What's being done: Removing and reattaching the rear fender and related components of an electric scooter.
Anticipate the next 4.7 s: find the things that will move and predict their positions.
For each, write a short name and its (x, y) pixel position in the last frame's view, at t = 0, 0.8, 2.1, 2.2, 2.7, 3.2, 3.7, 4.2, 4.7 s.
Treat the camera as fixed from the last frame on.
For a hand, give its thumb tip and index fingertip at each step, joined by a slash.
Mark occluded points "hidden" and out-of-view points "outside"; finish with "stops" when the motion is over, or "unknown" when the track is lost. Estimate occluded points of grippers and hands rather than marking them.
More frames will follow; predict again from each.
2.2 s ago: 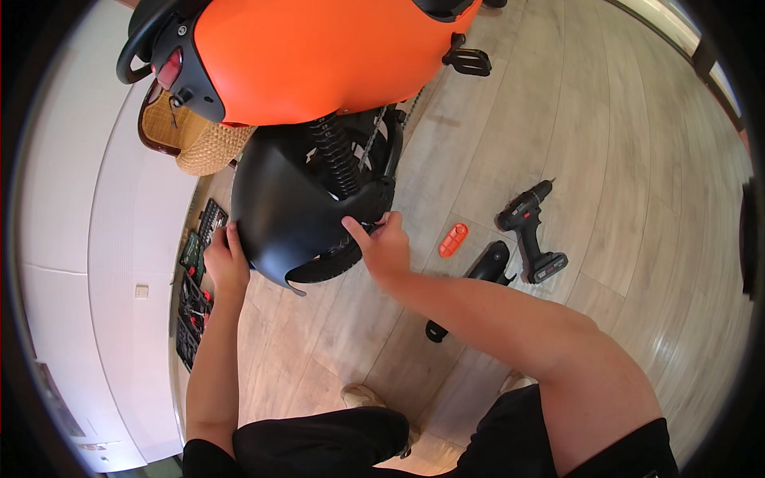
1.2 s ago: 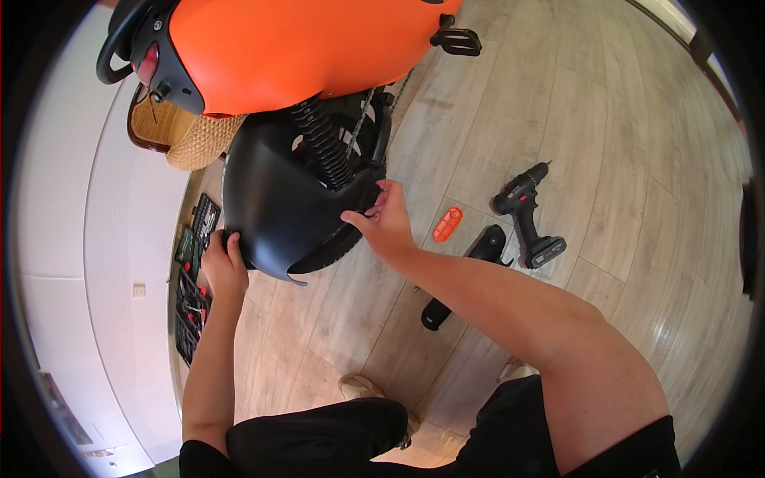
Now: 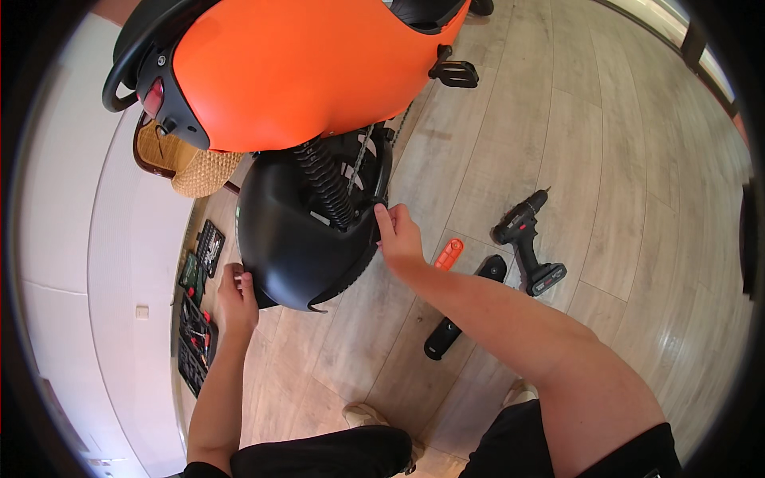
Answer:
black plastic rear fender: (287, 243) (292, 244) (277, 266) (277, 268) (281, 260) (276, 261) (277, 264) (282, 264) (271, 257)
left hand: (247, 269)/(241, 265) (265, 248)/(229, 205) (212, 279)/(214, 265) (224, 302)/(233, 286) (266, 306)/(254, 291) (253, 310)/(237, 296) (257, 319)/(232, 306) (260, 319)/(237, 308) (254, 314)/(247, 301)
right hand: (375, 208)/(385, 222) (368, 193)/(383, 216) (374, 182)/(375, 158) (371, 178)/(370, 147) (361, 139)/(354, 138) (362, 150)/(365, 149) (365, 154)/(371, 142) (400, 146)/(400, 144) (450, 237)/(448, 235)

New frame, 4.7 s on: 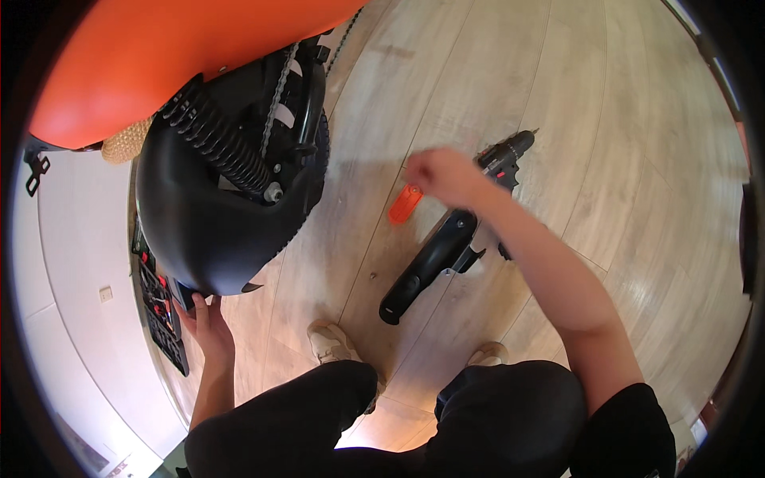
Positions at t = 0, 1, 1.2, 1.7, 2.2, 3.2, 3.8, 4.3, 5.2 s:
black plastic rear fender: (201, 222) (194, 221) (214, 230) (205, 230) (207, 228) (211, 226) (206, 222) (211, 225) (158, 229)
small silver screw: hidden hidden (370, 266) (328, 100) (291, 80) (289, 86) (328, 156) (306, 192) (183, 280)
left hand: (193, 296)/(184, 280) (192, 297)/(183, 280) (202, 298)/(186, 280) (197, 298)/(180, 281) (201, 299)/(182, 280) (207, 301)/(188, 284) (186, 282)/(173, 267) (174, 282)/(172, 282) (156, 202)/(137, 133)
right hand: (412, 179)/(410, 175) (373, 274)/(369, 272) (375, 275)/(376, 272) (329, 118)/(327, 114) (309, 92)/(305, 79) (303, 95)/(305, 85) (335, 160)/(342, 152) (321, 192)/(320, 183) (173, 262)/(186, 264)

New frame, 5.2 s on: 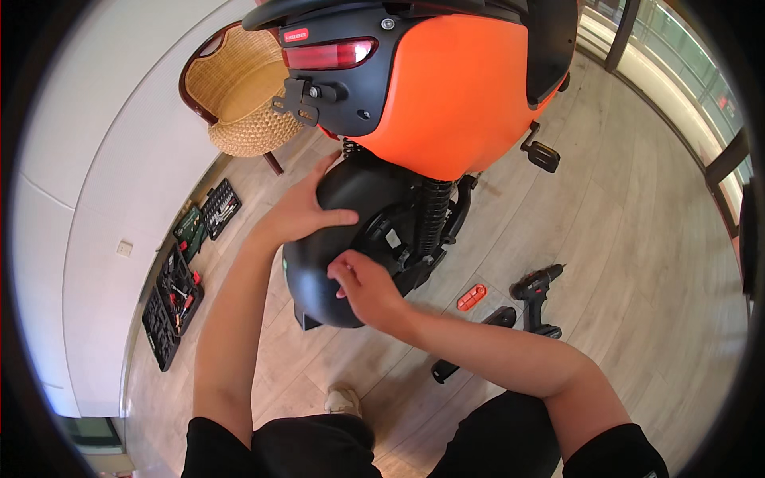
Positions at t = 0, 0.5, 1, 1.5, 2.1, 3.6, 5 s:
black plastic rear fender: (329, 239) (271, 307) (272, 304) (267, 307) (269, 306) (267, 299) (277, 308)
small silver screw: (391, 281) (351, 293) (338, 282) (329, 284) (330, 285) (332, 286) (338, 296)
left hand: (355, 221)/(338, 158) (272, 323)/(245, 269) (274, 335)/(248, 269) (274, 340)/(242, 271) (278, 341)/(243, 270) (276, 333)/(249, 262) (283, 336)/(256, 269)
right hand: (330, 270)/(331, 276) (355, 303)/(344, 291) (346, 284)/(340, 277) (334, 286)/(331, 278) (333, 286)/(335, 279) (325, 298)/(327, 273) (337, 304)/(332, 282)

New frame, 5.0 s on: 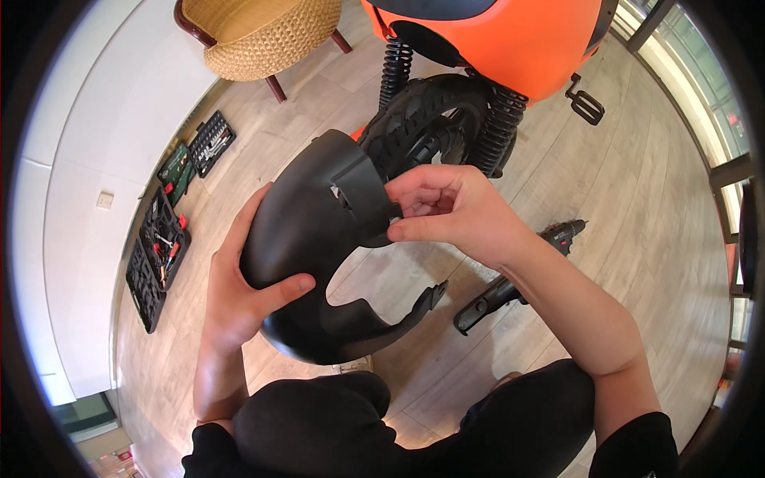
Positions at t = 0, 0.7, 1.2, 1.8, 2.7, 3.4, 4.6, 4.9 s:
black plastic rear fender: (305, 239) (354, 170) (387, 184) (379, 177) (353, 167) (368, 167) (392, 172) (398, 176)
small silver screw: (394, 221) (486, 176) (528, 170) (525, 172) (484, 171) (504, 133) hidden hidden
left hand: (315, 280)/(274, 186) (376, 146)/(323, 64) (432, 115)/(396, 65) (436, 98)/(405, 63) (420, 88)/(406, 71) (427, 89)/(415, 75) (462, 99)/(445, 81) (466, 109)/(451, 85)
right hand: (395, 232)/(385, 203) (489, 179)/(488, 169) (530, 174)/(530, 170) (528, 176)/(526, 172) (488, 176)/(486, 173) (506, 138)/(505, 129) (488, 136)/(493, 125) (483, 137)/(492, 127)

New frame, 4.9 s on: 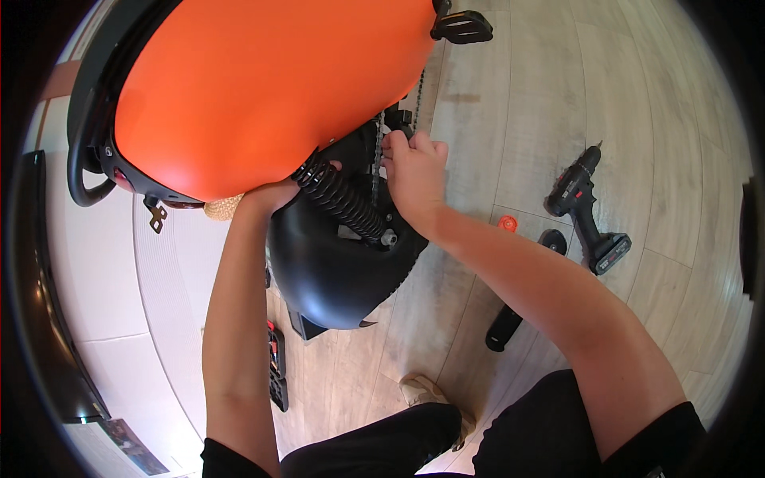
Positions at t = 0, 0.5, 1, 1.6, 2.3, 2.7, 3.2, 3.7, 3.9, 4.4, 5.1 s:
left hand: (337, 168)/(324, 148) (338, 165)/(331, 141) (342, 164)/(331, 141) (344, 166)/(327, 146) (340, 164)/(330, 144) (341, 163)/(329, 143) (303, 212)/(272, 176) (317, 316)/(257, 253) (325, 331)/(275, 282) (332, 329)/(295, 292) (331, 333)/(289, 296)
right hand: (392, 162)/(388, 149) (393, 162)/(390, 146) (391, 160)/(386, 143) (390, 160)/(388, 147) (394, 155)/(386, 133) (395, 156)/(388, 135) (391, 157)/(388, 139) (389, 158)/(384, 138) (388, 161)/(382, 139) (393, 164)/(391, 153) (395, 161)/(392, 155)

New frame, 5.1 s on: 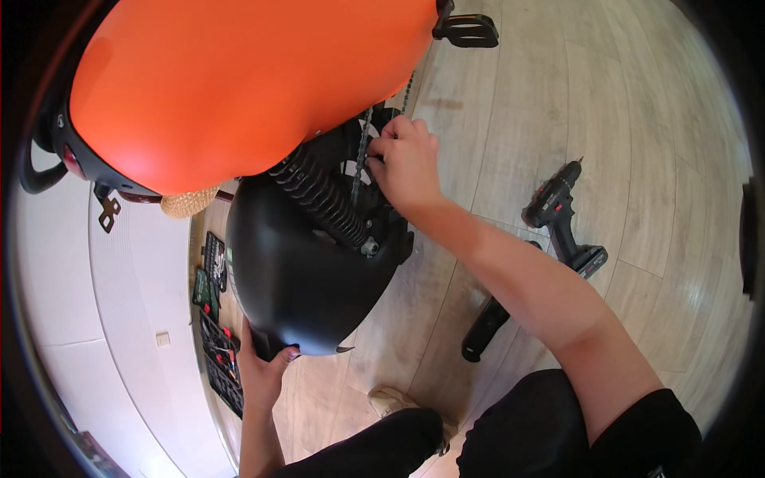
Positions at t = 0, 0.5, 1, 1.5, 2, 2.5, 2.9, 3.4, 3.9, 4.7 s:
left hand: (304, 350)/(254, 307) (301, 351)/(254, 308) (308, 348)/(260, 309) (252, 258)/(214, 212) (289, 198)/(265, 167) (288, 197)/(264, 161) (286, 191)/(268, 158) (288, 195)/(266, 152) (290, 190)/(267, 154) (286, 187)/(258, 153)
right hand: (377, 163)/(373, 156) (378, 161)/(374, 155) (380, 160)/(377, 152) (380, 161)/(377, 156) (375, 163)/(371, 155) (375, 164)/(372, 154) (379, 160)/(374, 151) (375, 161)/(374, 154) (374, 160)/(374, 154) (414, 170)/(414, 155)

